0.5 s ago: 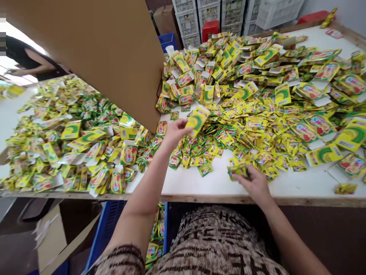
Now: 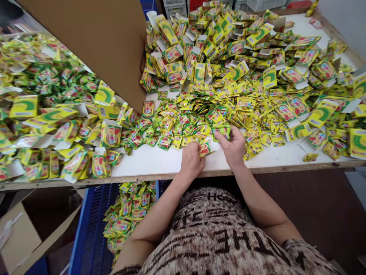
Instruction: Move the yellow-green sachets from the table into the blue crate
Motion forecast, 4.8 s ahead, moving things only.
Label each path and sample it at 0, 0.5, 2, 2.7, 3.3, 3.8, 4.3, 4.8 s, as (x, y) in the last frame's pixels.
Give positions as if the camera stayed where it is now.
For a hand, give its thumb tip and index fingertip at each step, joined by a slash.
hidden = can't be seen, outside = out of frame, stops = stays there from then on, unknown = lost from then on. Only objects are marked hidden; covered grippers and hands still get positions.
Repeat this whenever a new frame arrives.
small yellow-green carton: (206, 148) (207, 150) (214, 160) (214, 162) (148, 206) hidden hidden hidden
bunch of yellow-green sachets: (221, 131) (217, 141) hidden hidden hidden hidden hidden hidden
bunch of yellow-green sachets: hidden hidden hidden hidden (222, 138) (215, 151) (213, 148) (212, 152)
left hand: (200, 156)/(202, 147) (212, 154)/(204, 145) (214, 151)/(214, 147) (216, 161)/(218, 152) (152, 201)/(150, 196) unknown
right hand: (217, 133)/(221, 132) (213, 145)/(220, 148) (215, 150)/(215, 149) (221, 154)/(218, 154) (223, 145)/(225, 131) (222, 152)/(220, 147) (211, 152)/(213, 146) (212, 153)/(212, 148)

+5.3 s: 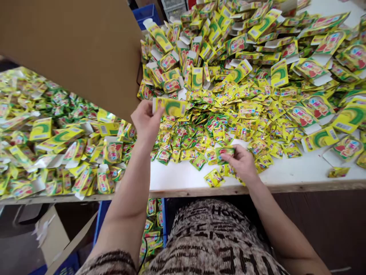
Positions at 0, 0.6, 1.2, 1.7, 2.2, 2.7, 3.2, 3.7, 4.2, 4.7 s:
small yellow-green carton: (170, 107) (187, 176) (194, 189) (187, 198) (189, 197) (192, 195) (190, 195) (198, 190) (194, 195) (193, 194)
bunch of yellow-green sachets: (225, 154) (204, 171) (201, 176) (195, 181) (198, 177) (199, 179) hidden hidden hidden hidden
left hand: (165, 108)/(161, 109) (183, 167)/(190, 154) (206, 184)/(207, 169) (205, 185)/(206, 173) (204, 190)/(206, 177) (204, 189)/(208, 177) (196, 182)/(206, 174) (207, 188)/(208, 178) (195, 181)/(204, 175) (193, 176)/(193, 168)
right hand: (221, 155)/(225, 152) (198, 176)/(204, 169) (200, 178)/(196, 174) (203, 181)/(194, 179) (204, 182)/(203, 184) (203, 178)/(200, 180) (207, 185)/(202, 180) (207, 183)/(206, 184) (209, 184)/(212, 175) (198, 178)/(197, 173)

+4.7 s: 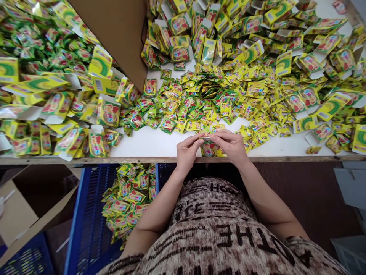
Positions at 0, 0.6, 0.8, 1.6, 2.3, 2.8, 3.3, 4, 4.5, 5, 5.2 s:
small yellow-green carton: (210, 147) (209, 147) (209, 145) (211, 148) (141, 191) hidden hidden hidden hidden hidden hidden
small yellow-green carton: hidden hidden hidden hidden hidden hidden (201, 43) (208, 107) (211, 132) (200, 143) (205, 150)
bunch of yellow-green sachets: hidden hidden hidden (226, 109) (203, 133) (206, 135) (204, 135) (247, 85) hidden hidden hidden
left hand: (204, 139)/(203, 134) (209, 144)/(207, 137) (208, 144)/(208, 134) (209, 150)/(211, 140) (144, 185)/(144, 181) (87, 169)/(74, 164) (200, 57)/(199, 49) (200, 115)/(203, 101) (209, 131)/(201, 126) (211, 144)/(204, 143) (209, 146)/(207, 146)
right hand: (211, 139)/(208, 136) (211, 140)/(210, 137) (211, 141)/(209, 138) (221, 113)/(221, 104) (205, 134)/(197, 133) (208, 142)/(203, 134) (209, 136)/(204, 136) (243, 84)/(245, 83) unknown

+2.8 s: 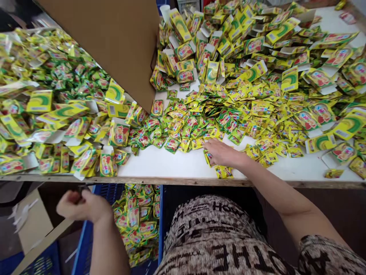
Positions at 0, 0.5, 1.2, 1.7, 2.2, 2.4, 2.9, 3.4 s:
small yellow-green carton: hidden (205, 67) (211, 128) (214, 153) (203, 166) (208, 174) stops
bunch of yellow-green sachets: (210, 155) (208, 155) (250, 112) hidden hidden hidden hidden hidden
left hand: (96, 190)/(86, 183) (204, 79)/(203, 72) (203, 136)/(206, 123) (212, 152)/(205, 147) (213, 169)/(207, 165) (211, 173)/(210, 170) (206, 167)/(206, 160) (207, 164)/(207, 160)
right hand: (212, 162)/(207, 153) (213, 156)/(208, 157) (246, 112)/(248, 109) unknown

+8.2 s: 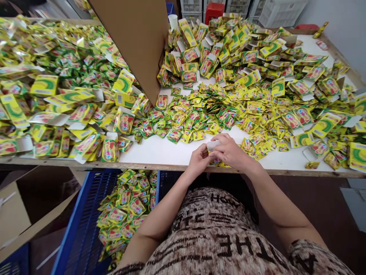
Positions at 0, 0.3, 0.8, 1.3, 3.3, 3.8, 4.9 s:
small yellow-green carton: (214, 153) (217, 156) (201, 154) (204, 154) hidden hidden hidden
bunch of yellow-green sachets: hidden hidden hidden hidden (250, 128) (245, 127) (224, 132)
left hand: (219, 157)/(215, 151) (214, 151)/(220, 150) (199, 152)/(198, 143) (202, 149)/(201, 145) unknown
right hand: (211, 151)/(211, 154) (224, 150)/(222, 153) (204, 148)/(199, 145) (203, 146)/(202, 146) (246, 127)/(252, 124) (247, 129)/(246, 129) (222, 132)/(224, 135)

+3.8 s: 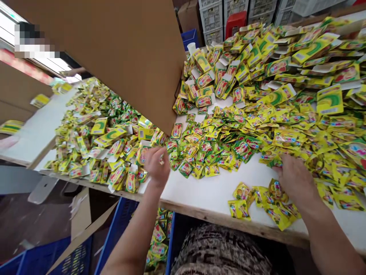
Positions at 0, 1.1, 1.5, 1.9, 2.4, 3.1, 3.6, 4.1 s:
small yellow-green carton: hidden (231, 187) (227, 192) (223, 203) (224, 213) (219, 210) (215, 214) (222, 207)
bunch of yellow-green sachets: (273, 161) (239, 178) (232, 188) (226, 194) hidden hidden hidden hidden
left hand: (165, 153)/(165, 150) (235, 192)/(229, 172) (233, 199)/(228, 185) (230, 213)/(227, 197) (218, 206)/(225, 203) (219, 202)/(222, 189) (221, 213)/(221, 203) (224, 215)/(220, 191)
right hand: (276, 165)/(276, 164) (237, 179)/(239, 182) (233, 188)/(236, 194) (229, 195)/(228, 193) (228, 207)/(229, 196) (224, 203)/(225, 192) (224, 206)/(221, 204) (230, 209)/(230, 202)

